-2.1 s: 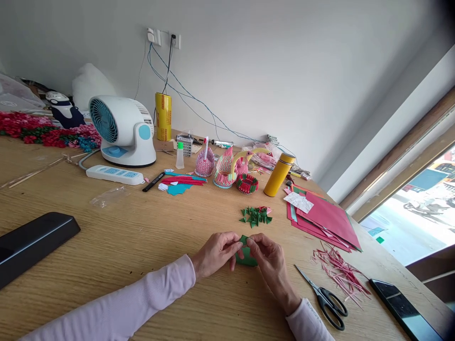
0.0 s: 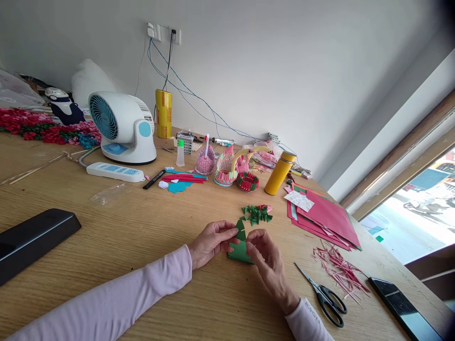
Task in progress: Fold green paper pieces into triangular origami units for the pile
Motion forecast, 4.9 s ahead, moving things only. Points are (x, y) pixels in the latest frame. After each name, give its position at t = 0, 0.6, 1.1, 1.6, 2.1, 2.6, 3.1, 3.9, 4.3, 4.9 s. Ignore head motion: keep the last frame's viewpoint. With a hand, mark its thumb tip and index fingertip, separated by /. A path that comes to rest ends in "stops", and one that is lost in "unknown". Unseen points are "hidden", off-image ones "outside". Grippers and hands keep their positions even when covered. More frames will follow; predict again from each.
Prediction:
small folded green paper piece: (240, 229) (242, 238) (243, 235) (244, 237) (242, 237) (245, 239) (243, 236) (242, 240) (243, 243) (243, 244)
left hand: (240, 233)/(238, 231) (244, 242)/(242, 236) (244, 238)/(244, 239) (247, 245)/(245, 241) (246, 239)/(242, 245) (243, 234)/(243, 242) (243, 235)/(242, 239) (246, 241)/(246, 250) (247, 246)/(247, 254) (246, 247)/(247, 257)

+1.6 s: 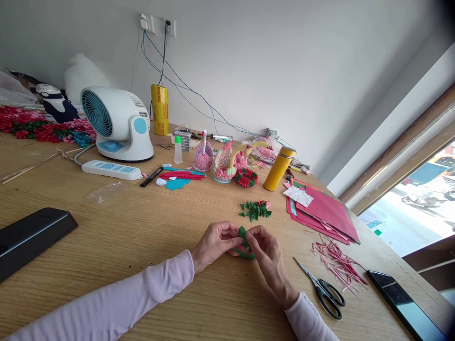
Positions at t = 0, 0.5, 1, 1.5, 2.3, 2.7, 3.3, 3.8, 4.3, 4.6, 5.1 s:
left hand: (246, 240)/(244, 237) (245, 235)/(241, 241) (241, 230)/(241, 238) (242, 231)/(241, 234) (245, 237)/(245, 246) (245, 242)/(246, 250) (244, 243)/(246, 253) (244, 241)/(246, 249) (242, 237)/(244, 248) (243, 238)/(244, 244) (243, 236)/(242, 239)
right hand: (248, 234)/(247, 241) (247, 236)/(246, 242) (244, 238)/(244, 237) (248, 235)/(244, 230) (245, 238)/(241, 234) (247, 238)/(244, 241) (246, 237)/(245, 243) (245, 238)/(244, 243) (245, 237)/(244, 244) (246, 239)/(244, 243) (247, 240)/(240, 241)

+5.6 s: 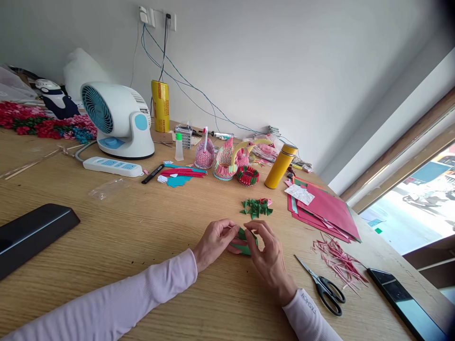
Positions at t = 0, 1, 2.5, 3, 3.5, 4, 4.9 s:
small folded green paper piece: (242, 233) (241, 233) (243, 234) (242, 235) (240, 227) (240, 223) (241, 228)
right hand: (249, 234)/(244, 230) (246, 234)/(246, 228) (252, 231)/(247, 227) (250, 232)/(247, 228) (249, 231)/(246, 231) (245, 232)/(244, 241) (249, 241)/(242, 240)

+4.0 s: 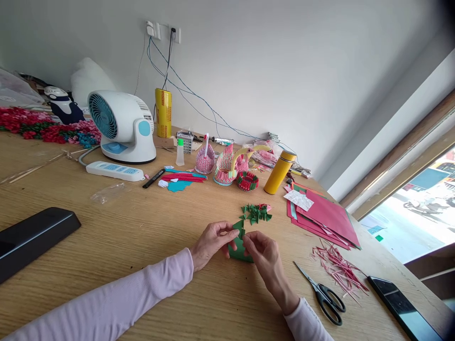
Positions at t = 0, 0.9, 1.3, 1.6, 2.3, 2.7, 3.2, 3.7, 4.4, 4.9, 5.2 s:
small folded green paper piece: (239, 228) (240, 233) (240, 234) (241, 235) (238, 235) (239, 233) (237, 231) (238, 237) stops
left hand: (242, 232)/(238, 237) (244, 241)/(240, 248) (245, 243)/(240, 249) (246, 245)/(241, 250) (247, 244)/(242, 245) (243, 235)/(242, 236) (243, 235)/(239, 229) (241, 231)/(240, 234) (241, 235)/(240, 236) (236, 239)/(241, 242) (242, 238)/(241, 240)
right hand: (245, 237)/(243, 246) (248, 247)/(241, 246) (247, 245)/(242, 246) (246, 246)/(244, 249) (248, 241)/(247, 230) (247, 236)/(248, 227) (246, 232)/(243, 230) (243, 236)/(242, 237) (240, 236)/(244, 228) stops

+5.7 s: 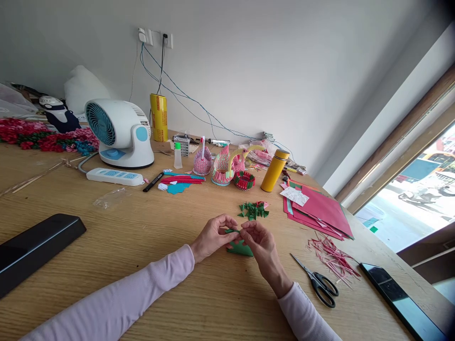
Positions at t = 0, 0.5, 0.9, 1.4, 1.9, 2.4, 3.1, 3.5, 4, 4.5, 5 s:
left hand: (241, 234)/(236, 227) (240, 232)/(233, 222) (240, 234)/(239, 232) (242, 233)/(239, 235) (242, 235)/(241, 238) (241, 231)/(240, 240) (240, 230)/(238, 235) (242, 234)/(235, 235) (241, 234)/(237, 233) stops
right hand: (242, 231)/(243, 229) (241, 231)/(240, 230) (241, 230)/(239, 235) (239, 232)/(238, 239) (238, 232)/(238, 234) (240, 235)/(236, 236) (242, 233)/(241, 231) (240, 234)/(240, 240) (239, 236)/(240, 233) (239, 234)/(239, 229) (240, 231)/(240, 234)

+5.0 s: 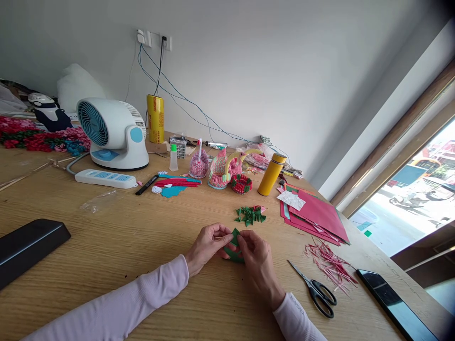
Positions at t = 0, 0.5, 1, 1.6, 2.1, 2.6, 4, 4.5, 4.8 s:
left hand: (236, 235)/(232, 236) (237, 242)/(234, 235) (232, 243)/(234, 236) (227, 243)/(234, 241) (232, 241)/(237, 245) (232, 240)/(240, 236) (234, 242)/(235, 239) (232, 242)/(231, 240) (232, 243)/(234, 243)

